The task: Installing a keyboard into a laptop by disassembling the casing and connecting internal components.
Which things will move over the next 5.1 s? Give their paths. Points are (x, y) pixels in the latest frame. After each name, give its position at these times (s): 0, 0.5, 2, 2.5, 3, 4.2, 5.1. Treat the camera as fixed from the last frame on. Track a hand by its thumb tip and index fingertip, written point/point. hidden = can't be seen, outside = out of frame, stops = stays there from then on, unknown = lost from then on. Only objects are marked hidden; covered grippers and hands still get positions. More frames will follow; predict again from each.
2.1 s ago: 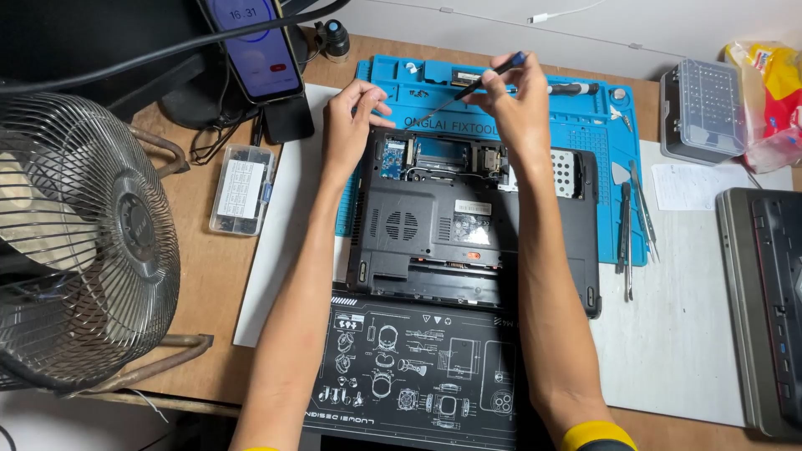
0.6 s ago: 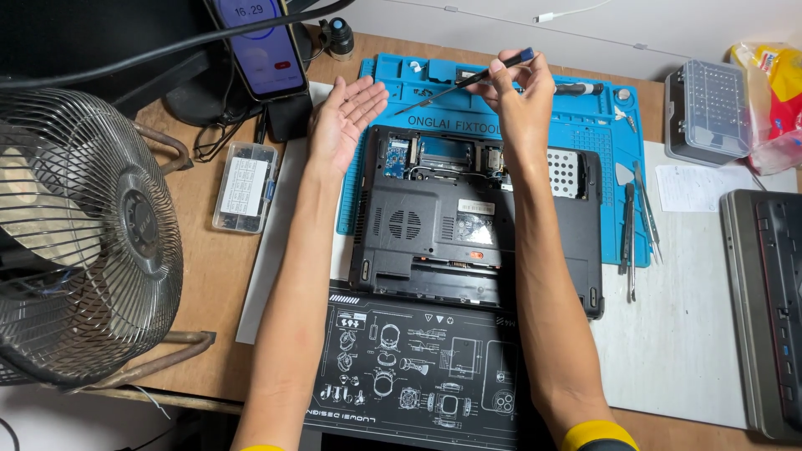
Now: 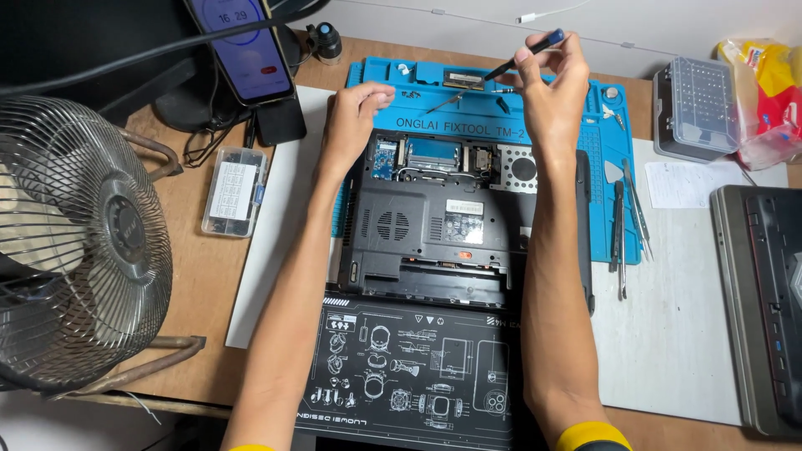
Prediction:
long black screwdriver with blue cap: (491, 75) (540, 69) (520, 68) (524, 66) (525, 63) (564, 138) (547, 142)
left hand: (379, 95)/(395, 91) (442, 100)/(449, 98) (443, 106)/(446, 88) (448, 100)/(439, 100) (446, 90)/(437, 92) (509, 173)/(499, 164) (473, 150)/(489, 155)
right hand: (523, 50)/(528, 41) (581, 42)/(586, 37) (552, 46)/(560, 41) (558, 46)/(563, 40) (563, 46)/(568, 40) (584, 125)/(630, 97) (566, 130)/(594, 102)

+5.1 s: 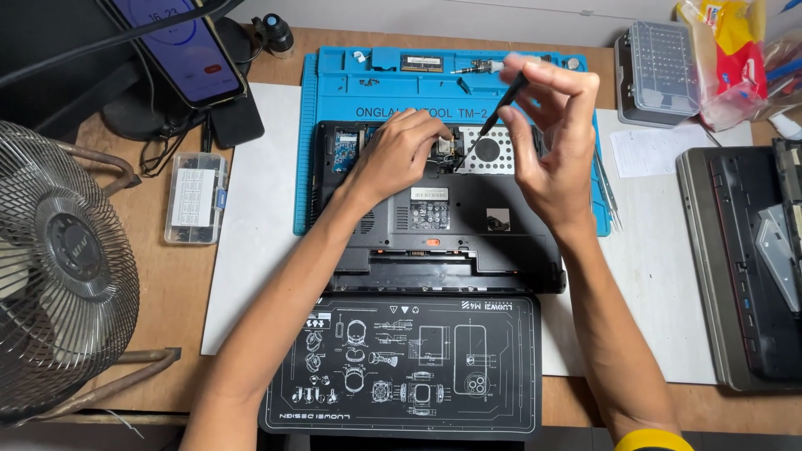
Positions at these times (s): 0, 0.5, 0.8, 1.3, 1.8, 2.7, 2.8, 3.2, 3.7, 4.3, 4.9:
Acer laptop with black underside and green lid: (437, 208) (437, 208) (437, 208) (437, 208) (437, 208) (445, 227) (448, 234) stops
long black screwdriver with blue cap: (490, 123) (486, 126) (485, 129) (493, 132) (556, 150) (583, 227) (586, 226) (584, 229) (580, 226) (578, 225) (586, 236)
left hand: (432, 136)/(448, 140) (431, 135)/(445, 138) (432, 131)/(442, 139) (426, 122)/(442, 126) (347, 150)/(354, 144) (352, 243)/(322, 215) (360, 260)/(327, 232) (358, 264)/(330, 240) (351, 184)/(345, 173) (338, 177)/(342, 179) (337, 215)/(322, 184)
right hand: (508, 108)/(530, 77) (506, 105)/(525, 88) (499, 106)/(525, 87) (508, 103)/(539, 83) (564, 146)/(601, 130) (548, 218)/(573, 233) (551, 219)/(573, 219) (555, 218)/(575, 210) (557, 215)/(576, 208) (559, 215)/(576, 211) (560, 222)/(576, 212)

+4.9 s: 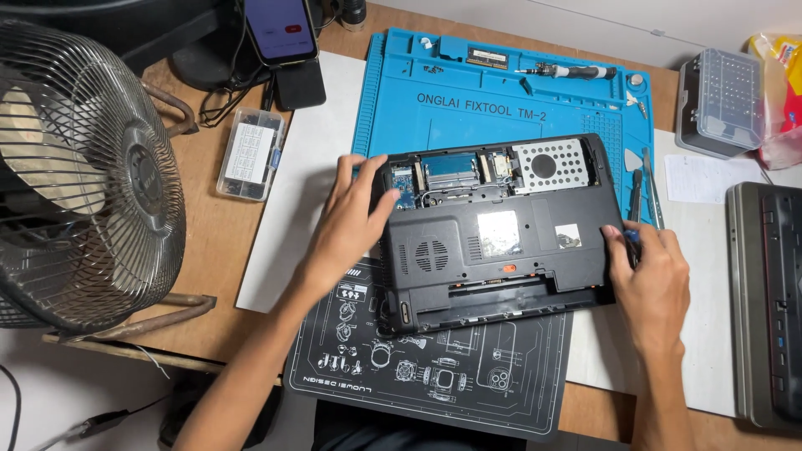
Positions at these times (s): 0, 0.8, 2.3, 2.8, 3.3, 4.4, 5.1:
Acer laptop with black underside and green lid: (500, 233) (515, 227) (515, 98) (521, 95) (577, 85) (549, 210) (505, 267)
long black screwdriver with blue cap: (634, 251) (690, 278) hidden (738, 173) hidden (793, 272) (512, 135)
left hand: (396, 191)/(384, 159) (430, 323)/(406, 278) (329, 132)/(332, 140) (338, 66)/(327, 31) (330, 50)/outside (399, 262)/(391, 190) (382, 310)/(395, 294)
right hand: (610, 232)/(626, 226) (657, 245)/(662, 233) unknown

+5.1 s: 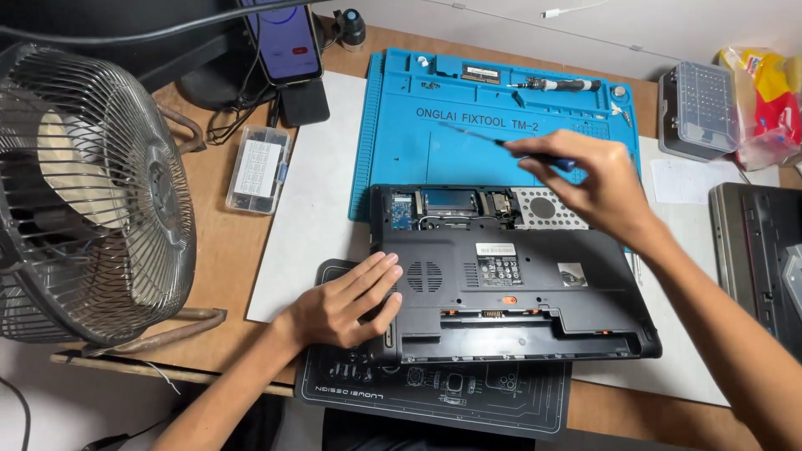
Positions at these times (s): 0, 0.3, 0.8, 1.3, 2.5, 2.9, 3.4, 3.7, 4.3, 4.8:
Acer laptop with black underside and green lid: (505, 269) (502, 270) (499, 272) (497, 272) (490, 239) (508, 200) (509, 197) (504, 199) stops
long black screwdriver with blue cap: (506, 144) (449, 166) (460, 165) (486, 157) (604, 196) (627, 161) (613, 162) (607, 163) (591, 146) (558, 141)
left hand: (390, 315)/(401, 299) (387, 320)/(400, 303) (387, 321)/(400, 305) (387, 317)/(400, 305) (354, 236)/(384, 239) (379, 206)/(414, 206) (374, 213)/(409, 200) (359, 229)/(416, 200) (395, 186)/(442, 147) (475, 150)/(491, 103)
right hand: (519, 162)/(506, 151) (464, 180)/(448, 171) (481, 181)/(473, 170) (497, 171)/(492, 159) (609, 220)/(608, 238) (629, 171)/(630, 189) (613, 167)/(622, 184) (612, 170)/(622, 187) (608, 154)/(595, 177) (571, 142)/(565, 153)

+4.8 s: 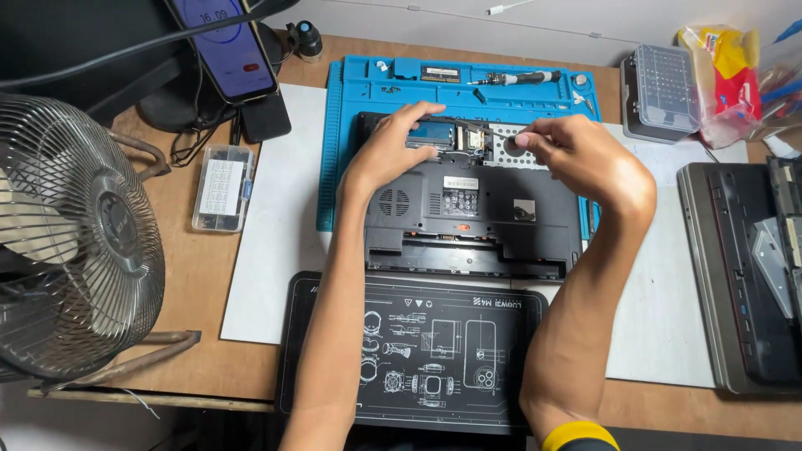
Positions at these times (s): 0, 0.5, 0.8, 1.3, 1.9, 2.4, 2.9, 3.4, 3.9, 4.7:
long black screwdriver with blue cap: (513, 138) (494, 126) (490, 109) (500, 89) (525, 79) (627, 79) (662, 92) (645, 86) (630, 85) (643, 80)
left hand: (435, 153)/(446, 105) (427, 121)/(434, 116) (422, 115)/(425, 119) (440, 128)/(426, 127) (449, 121)/(443, 126) (604, 349)/(565, 308) outside outside/(700, 446) (732, 438)/(686, 413) (502, 213)/(495, 187)
right hand: (524, 139)/(521, 149) (504, 137)/(500, 147) (514, 113)/(514, 103) (524, 79)/(523, 67) (555, 62)/(559, 49) (665, 60)/(678, 47) (715, 66)/(782, 47) (677, 67)/(754, 33) (642, 56)/(762, 49) (673, 56)/(729, 38)

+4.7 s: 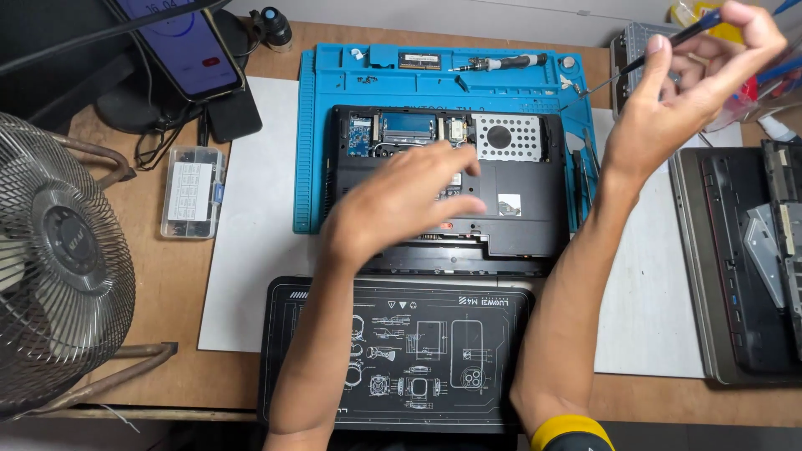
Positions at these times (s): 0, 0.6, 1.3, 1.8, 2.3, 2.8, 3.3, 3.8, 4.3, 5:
long black screwdriver with blue cap: (630, 68) (522, 50) (510, 52) (425, 76) (326, 117) (306, 105) (301, 94) (306, 80) (311, 75) (312, 100)
left hand: (483, 214)/(476, 185) (413, 130)/(411, 123) (414, 120)/(406, 126) (370, 129)/(373, 127) (322, 114)/(337, 114) (328, 116)/(336, 112) (327, 122)/(340, 118) (335, 147)/(342, 134) (328, 127)/(325, 132) (322, 129)/(315, 135)
right hand: (662, 40)/(723, 20) outside (567, 2)/outside (463, 38)/(547, 8) (340, 106)/(350, 82) (308, 85)/(316, 51) (294, 76)/(298, 44) (314, 47)/(323, 13) (318, 44)/(337, 5) (302, 75)/(321, 44)

